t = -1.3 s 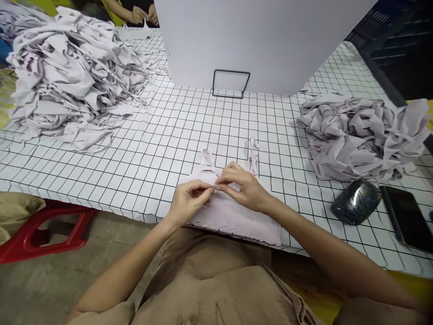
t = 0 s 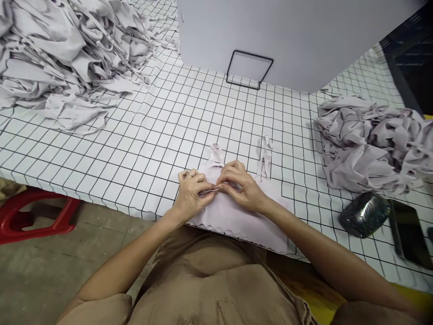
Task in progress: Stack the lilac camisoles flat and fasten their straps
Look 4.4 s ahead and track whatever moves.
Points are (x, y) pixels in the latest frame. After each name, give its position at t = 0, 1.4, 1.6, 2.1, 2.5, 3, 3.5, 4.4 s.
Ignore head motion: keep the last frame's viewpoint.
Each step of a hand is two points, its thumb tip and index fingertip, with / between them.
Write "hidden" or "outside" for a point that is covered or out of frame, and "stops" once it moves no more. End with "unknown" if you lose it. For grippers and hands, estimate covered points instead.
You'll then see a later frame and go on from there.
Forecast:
lilac camisole: (242, 215) (245, 207) (247, 213) (243, 209) (251, 213) (265, 221) (279, 227) (252, 216)
left hand: (214, 189)/(216, 191) (213, 188)/(209, 176) (216, 209)/(221, 183) (245, 183)/(249, 164) (297, 150)/(286, 136) (304, 169)/(292, 173) (312, 170)/(303, 173) (255, 199)/(252, 200)
right hand: (218, 184)/(218, 188) (221, 141)/(212, 140) (233, 210)/(230, 180) (278, 147)/(279, 154) (281, 145)/(277, 149) (296, 156)/(282, 159) (310, 179)/(300, 187) (270, 193)/(268, 193)

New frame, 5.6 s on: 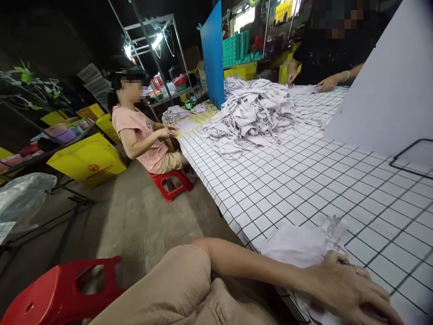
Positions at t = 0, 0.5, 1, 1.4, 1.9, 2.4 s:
lilac camisole: (304, 257) (324, 285) outside outside outside outside

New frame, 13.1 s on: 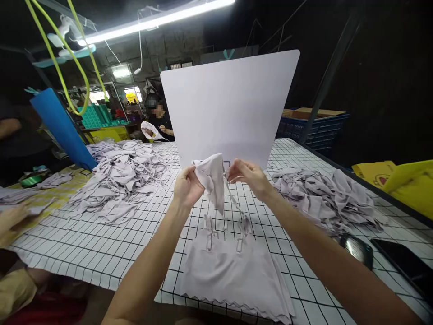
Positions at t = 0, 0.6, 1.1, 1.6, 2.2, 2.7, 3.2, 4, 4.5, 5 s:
lilac camisole piece with straps: (212, 179) (204, 189) (165, 233) (216, 192) (231, 192) (235, 185) (209, 184) (191, 177) (208, 188) (213, 206)
left hand: (197, 166)/(196, 161) (190, 178)/(184, 181) (153, 180)/(155, 198) (183, 162)/(178, 168) (190, 175)/(186, 180) (194, 172)/(191, 178) (201, 154)/(202, 159) (182, 154)/(191, 151) (182, 156)/(184, 157) (190, 161)/(196, 173)
right hand: (231, 159)/(228, 169) (204, 158)/(206, 164) unknown

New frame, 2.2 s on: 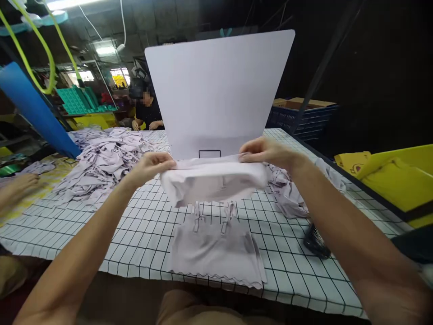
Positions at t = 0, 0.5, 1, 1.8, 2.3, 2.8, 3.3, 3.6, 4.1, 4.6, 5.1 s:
lilac camisole piece with straps: (213, 179) (217, 172) (192, 171) (175, 164) (191, 175) (195, 192) (198, 164) (205, 159) (206, 129) (198, 152) (224, 179)
lilac camisole piece: hidden hidden hidden hidden hidden hidden hidden hidden (191, 236) (191, 236) (196, 248)
left hand: (174, 162)/(171, 167) (178, 159)/(176, 165) (185, 141)/(187, 147) (167, 141)/(177, 138) (167, 143)/(169, 145) (175, 148)/(182, 161) (162, 137)/(161, 144) (173, 138)/(164, 143) (162, 106)/(156, 115) (179, 151)/(170, 144) (187, 228)/(189, 227)
right hand: (238, 163)/(239, 164) (241, 150)/(245, 155) (222, 154)/(226, 160) (200, 173)/(199, 180) (196, 161)/(191, 174) (179, 174)/(194, 173) (237, 165)/(240, 166) (244, 139)/(255, 143) (257, 98)/(261, 101) (217, 131)/(220, 135) (224, 174)/(223, 173)

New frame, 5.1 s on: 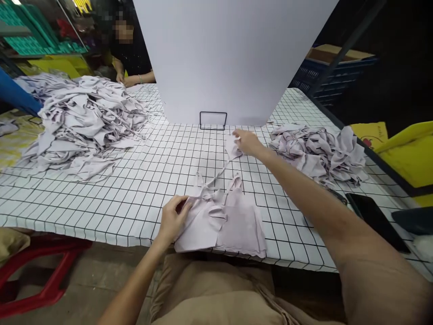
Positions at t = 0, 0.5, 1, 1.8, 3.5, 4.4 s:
lilac camisole piece with straps: (233, 146) (239, 142) (242, 142) (238, 150) (246, 145) (226, 146)
lilac camisole piece: (202, 224) (203, 223) (203, 226) (202, 222) (203, 224) (198, 214)
left hand: (190, 201)/(191, 200) (207, 174)/(209, 171) (209, 169)/(209, 159) (206, 178)/(206, 179) (198, 172)/(197, 172) (193, 211)/(195, 210)
right hand: (231, 140)/(231, 139) (211, 166)/(212, 168) (224, 158)/(224, 162) (206, 173)/(206, 176) (246, 132)/(244, 134) (249, 221)/(242, 210)

